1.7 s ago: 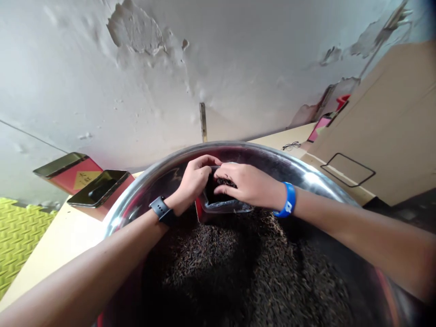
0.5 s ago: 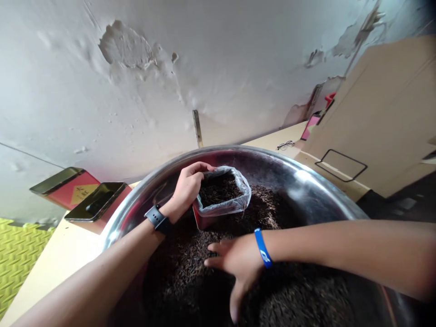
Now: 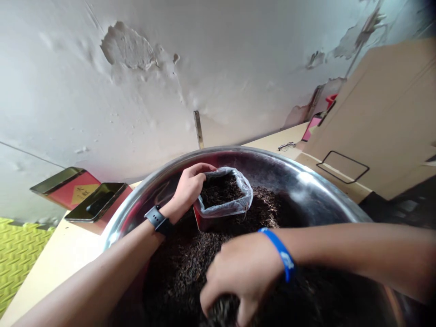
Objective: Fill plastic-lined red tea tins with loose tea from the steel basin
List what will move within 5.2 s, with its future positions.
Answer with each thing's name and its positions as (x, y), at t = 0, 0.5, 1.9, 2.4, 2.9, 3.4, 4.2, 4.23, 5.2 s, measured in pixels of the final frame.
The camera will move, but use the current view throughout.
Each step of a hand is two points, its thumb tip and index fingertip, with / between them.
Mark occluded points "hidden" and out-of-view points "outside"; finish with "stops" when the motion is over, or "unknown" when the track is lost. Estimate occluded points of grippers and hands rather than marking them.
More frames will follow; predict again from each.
red tea tin: (220, 207) (216, 210) (221, 206) (217, 209) (220, 209) (220, 209) (213, 212) (213, 212) (211, 209)
clear plastic liner bag: (225, 193) (223, 199) (224, 192) (218, 199) (222, 193) (223, 190) (228, 203) (228, 204) (215, 188)
left hand: (205, 179)/(216, 172) (207, 179)/(218, 172) (206, 180)/(216, 172) (206, 178)/(214, 171) (205, 179)/(213, 172) (206, 180)/(214, 171) (215, 170)/(223, 169) (215, 170)/(223, 168) (203, 171)/(210, 170)
right hand: outside/(220, 319) (226, 184)/(214, 184) unknown

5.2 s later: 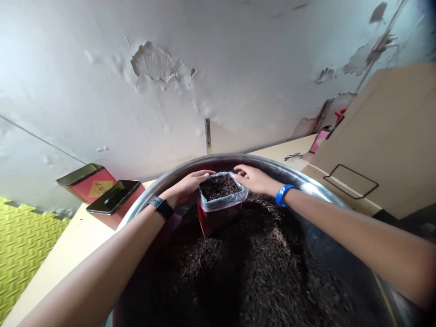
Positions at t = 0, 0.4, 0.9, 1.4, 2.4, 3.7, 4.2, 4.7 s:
red tea tin: (221, 211) (213, 212) (214, 215) (215, 210) (194, 213) stops
clear plastic liner bag: (223, 193) (219, 191) (224, 197) (223, 196) (199, 188) (205, 180) (204, 175) (208, 192)
left hand: (213, 176)/(219, 176) (212, 181)/(216, 182) (216, 179)/(218, 185) (214, 176)/(217, 187) (189, 182)/(195, 182) (191, 177)/(188, 179) (188, 163)/(189, 168) (196, 172)/(200, 176)
right hand: (235, 176)/(233, 176) (230, 179)/(234, 185) (213, 298)/(193, 276) unknown

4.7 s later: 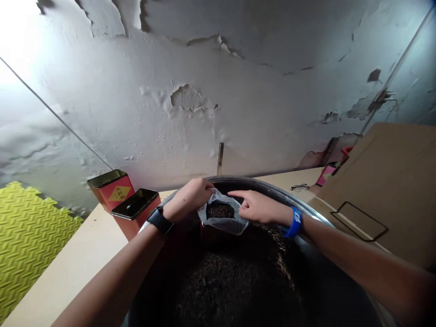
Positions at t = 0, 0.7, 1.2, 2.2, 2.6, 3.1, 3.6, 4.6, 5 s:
clear plastic liner bag: (222, 212) (217, 204) (216, 198) (216, 196) (217, 205) stops
dark tin lid with gold inside: hidden hidden hidden hidden hidden hidden hidden (254, 254) (251, 284)
left hand: (214, 192)/(216, 196) (205, 216)/(217, 204) (211, 194)/(215, 194) (223, 205)/(217, 202) (216, 202)/(218, 200) (214, 200)/(216, 197) (215, 200)/(216, 196) (210, 197)/(209, 195) (210, 196)/(209, 196)
right hand: (244, 215)/(227, 195) (233, 211)/(224, 198) (217, 196)/(213, 195) (214, 196)/(214, 190) (253, 217)/(250, 219) (260, 250)/(264, 245) (251, 233)/(252, 237) (271, 270)/(251, 260) (268, 316)/(240, 298)

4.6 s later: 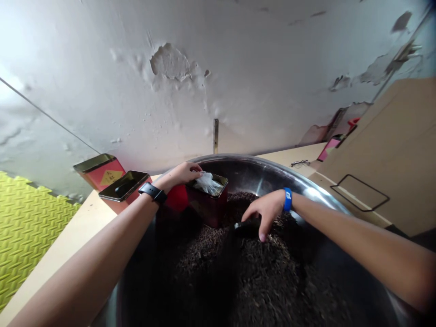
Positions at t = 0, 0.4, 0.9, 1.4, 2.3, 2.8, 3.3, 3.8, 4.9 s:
dark tin lid with gold inside: (248, 228) (245, 256) (246, 192) (251, 183) (256, 182) (253, 180) (253, 188) (246, 166) (202, 187)
right hand: (265, 243)/(246, 234) (260, 284)/(233, 269) (257, 204)/(240, 198) (249, 193)/(240, 183) (256, 166)/(247, 168) (255, 171)/(248, 172) (251, 182)/(248, 182) (254, 164)/(251, 159) (214, 207)/(201, 180)

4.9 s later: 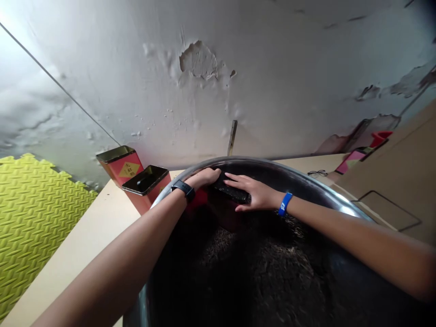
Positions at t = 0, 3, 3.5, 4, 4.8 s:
red tea tin: (227, 205) (384, 202) (370, 198) stops
dark tin lid with gold inside: (230, 191) (378, 180) (371, 186) stops
red tea tin: (149, 193) (149, 193) (149, 193) (141, 203) (254, 181)
dark tin lid with gold inside: (145, 180) (145, 180) (145, 180) (133, 190) (251, 168)
left hand: (220, 170)/(216, 177) (374, 197)/(364, 183) (245, 142)/(241, 141) (122, 194)/(125, 190) (240, 157)/(252, 147)
right hand: (237, 212)/(224, 182) (368, 191)/(382, 183) (310, 162)/(298, 160) (142, 186)/(134, 182) (276, 169)/(267, 165)

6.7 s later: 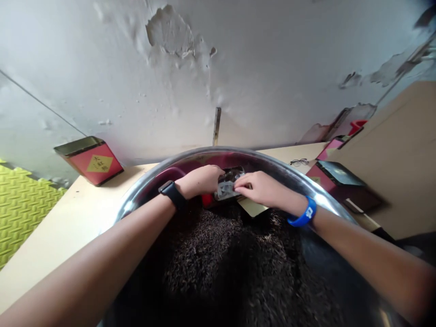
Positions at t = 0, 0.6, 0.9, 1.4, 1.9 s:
clear plastic liner bag: (228, 186) (233, 180) (230, 176) (233, 181) (231, 175)
left hand: (221, 182)/(224, 184) (227, 185)/(225, 182) (223, 175)/(220, 170) (226, 179)/(225, 180) unknown
right hand: (238, 188)/(236, 193) (237, 184)/(229, 169) (238, 175)/(231, 171) (237, 173)/(234, 163) (244, 164)/(243, 168)

